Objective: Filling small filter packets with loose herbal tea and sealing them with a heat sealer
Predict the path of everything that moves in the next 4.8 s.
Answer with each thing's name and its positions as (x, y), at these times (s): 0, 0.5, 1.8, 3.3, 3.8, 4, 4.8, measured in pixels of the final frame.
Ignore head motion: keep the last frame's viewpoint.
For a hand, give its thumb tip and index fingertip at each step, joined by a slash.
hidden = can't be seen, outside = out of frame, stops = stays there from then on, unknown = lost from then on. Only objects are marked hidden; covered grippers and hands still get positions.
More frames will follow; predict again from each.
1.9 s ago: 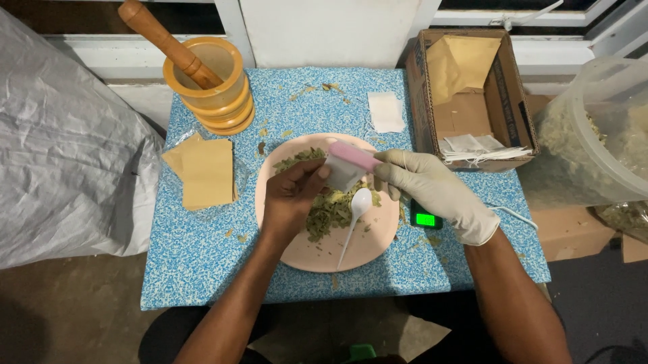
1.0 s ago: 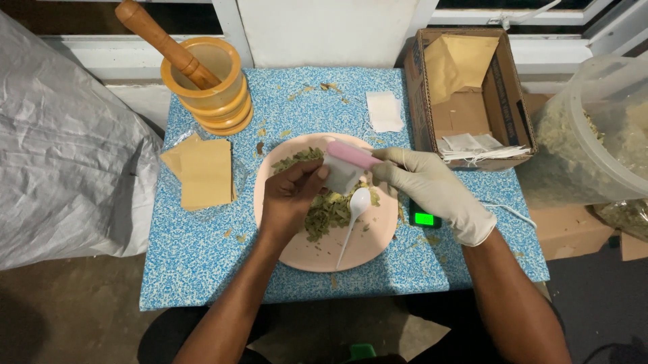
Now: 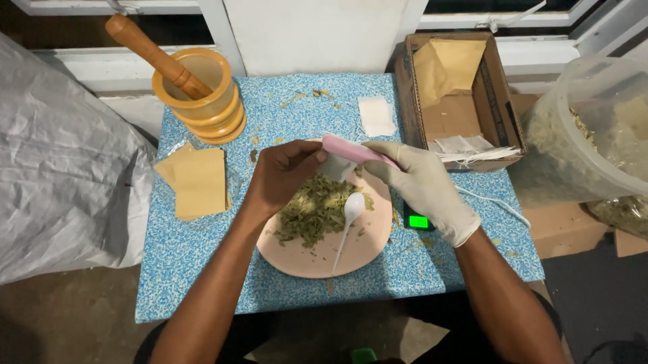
pink heat sealer: (360, 153) (358, 154) (358, 157) (376, 154) (440, 169) (457, 184) (467, 200)
white tea filter packet: (337, 166) (337, 168) (336, 170) (331, 161) (329, 155) (328, 154) (324, 152)
left hand: (323, 152)/(328, 145) (325, 155)/(331, 148) (319, 162)/(325, 152) (312, 159)/(318, 151) (311, 158)/(314, 145) (310, 157)/(314, 145) (305, 156)/(309, 142)
right hand: (367, 165)/(365, 142) (366, 167)/(362, 145) (365, 168)/(361, 148) (383, 174)/(377, 142) (447, 189)/(446, 156) (461, 200)/(460, 172) (465, 214)/(477, 191)

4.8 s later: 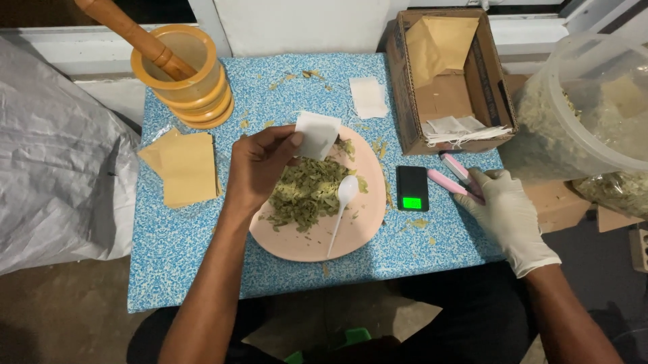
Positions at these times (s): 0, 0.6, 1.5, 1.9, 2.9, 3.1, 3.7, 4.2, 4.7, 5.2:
pink heat sealer: (459, 181) (464, 186) (474, 194) stops
white tea filter packet: (316, 135) (319, 139) (334, 159) (333, 159) (404, 110) (445, 92) (435, 133) (435, 130) hidden hidden
left hand: (296, 140)/(299, 126) (300, 142)/(304, 130) (322, 165)/(327, 154) (322, 165)/(328, 152) (308, 151)/(319, 143) (304, 149)/(314, 144) (284, 156)/(292, 148) (284, 161)/(289, 148) (282, 159)/(291, 147) (281, 164)/(293, 153)
right hand: (456, 195)/(468, 173) (460, 198)/(442, 164) (324, 162)/(309, 149) (325, 163)/(326, 153) (423, 102)/(420, 98) (461, 80)/(455, 80) (437, 129)/(438, 135) (435, 127)/(436, 134) (410, 103)/(418, 98) (378, 123)/(379, 105)

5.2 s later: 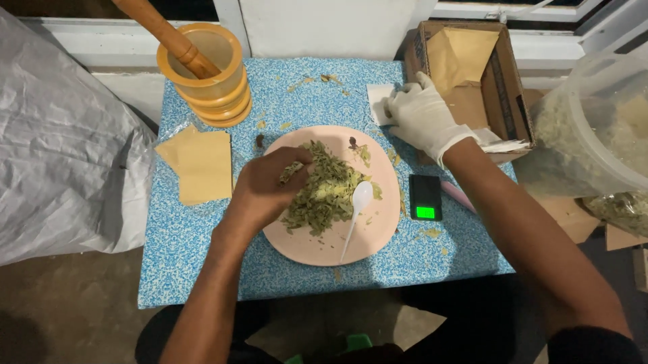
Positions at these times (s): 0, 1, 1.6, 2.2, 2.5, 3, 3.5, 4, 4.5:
white tea filter packet: (381, 104) (385, 102) (378, 96) (325, 190) (343, 187) (344, 186) (340, 187) (339, 185) (340, 177)
left hand: (303, 168)/(315, 157) (308, 173)/(313, 164) (310, 164)/(315, 147) (333, 186)/(327, 174) (334, 180)/(335, 170) (336, 175)/(333, 166) (336, 175)/(335, 165) (348, 200)/(335, 162) (330, 180)/(323, 159)
right hand: (393, 131)/(395, 113) (398, 82)/(401, 86) (397, 97)/(397, 99) (342, 184)/(341, 179) (355, 171)/(350, 169) (351, 185)/(352, 165) (350, 185)/(348, 173) (356, 178)/(345, 172) (367, 170)/(353, 160)

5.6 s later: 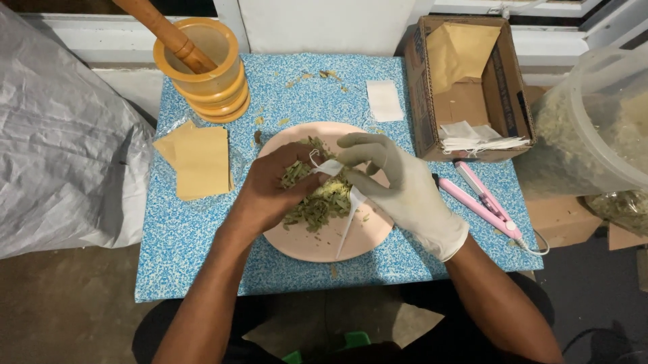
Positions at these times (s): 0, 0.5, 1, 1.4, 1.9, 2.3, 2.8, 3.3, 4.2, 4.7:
white tea filter packet: (328, 168) (326, 173) (306, 154) (299, 153) (298, 152) (297, 153) (299, 157) (301, 157) (320, 172) (326, 177)
white plastic spoon: (350, 216) (350, 216) (350, 216) (344, 209) (377, 184) (386, 182) (372, 192) (369, 187) (404, 162) (402, 165)
left hand: (325, 171)/(324, 162) (322, 182)/(316, 172) (301, 165)/(294, 152) (291, 168)/(292, 115) (293, 165)/(300, 128) (290, 168)/(298, 130) (290, 169)/(301, 133) (292, 171)/(301, 135) (319, 183)/(324, 152) (324, 187)/(325, 166)
right hand: (348, 169)/(338, 147) (348, 179)/(337, 166) (362, 210)/(348, 215) (351, 214)/(356, 228) (385, 174)/(385, 172) (401, 175)/(396, 172) (389, 179)/(378, 181) (384, 178)/(376, 179) (425, 150)/(410, 151) (414, 155)/(404, 156)

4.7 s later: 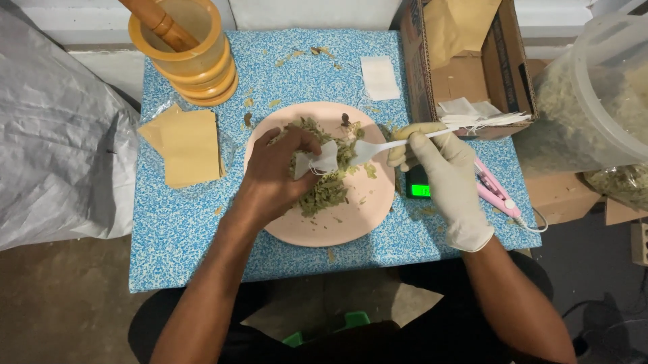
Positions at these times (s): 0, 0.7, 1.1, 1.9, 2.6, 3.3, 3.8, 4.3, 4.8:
white tea filter packet: (319, 160) (321, 163) (320, 165) (321, 164) (321, 164) (322, 163) (322, 165) (326, 160) (294, 137)
white plastic spoon: (398, 144) (396, 146) (395, 152) (405, 147) (403, 151) (401, 154) (373, 157) (369, 158) (395, 169)
left hand: (318, 171)/(317, 149) (325, 183)/(323, 158) (321, 182)/(321, 166) (326, 183)/(321, 168) (327, 183)/(318, 163) (327, 181)/(330, 133) (331, 183)/(332, 138) (328, 176)/(328, 137) (298, 154)/(292, 116)
right hand: (411, 134)/(400, 136) (408, 140)/(397, 139) (400, 151)/(392, 145) (420, 144)/(409, 140) (420, 145)/(410, 144) (419, 147)/(408, 146) (384, 155)/(369, 152) (381, 158)/(364, 158) (406, 155)/(396, 163)

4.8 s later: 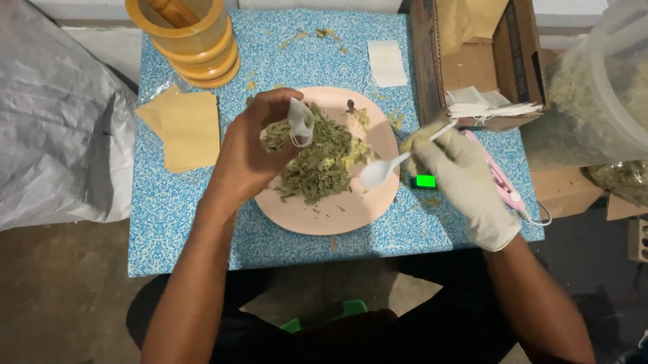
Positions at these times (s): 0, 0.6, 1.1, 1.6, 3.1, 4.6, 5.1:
white tea filter packet: (301, 121) (289, 117) (293, 122) (315, 138) (331, 146) (325, 144) (310, 134)
white plastic spoon: (403, 158) (373, 171) (381, 159) (416, 131) (369, 150) (408, 121) (424, 144)
left hand: (304, 139)/(299, 99) (297, 136)/(290, 97) (297, 143)/(294, 98) (321, 162)/(317, 116) (340, 162)/(336, 116) (326, 159)/(335, 112) (312, 152)/(318, 103)
right hand: (415, 144)/(405, 151) (382, 160)/(373, 166) (401, 150)/(387, 153) (441, 120)/(423, 123) (367, 150)/(350, 144) (422, 118)/(409, 114) (439, 139)/(426, 140)

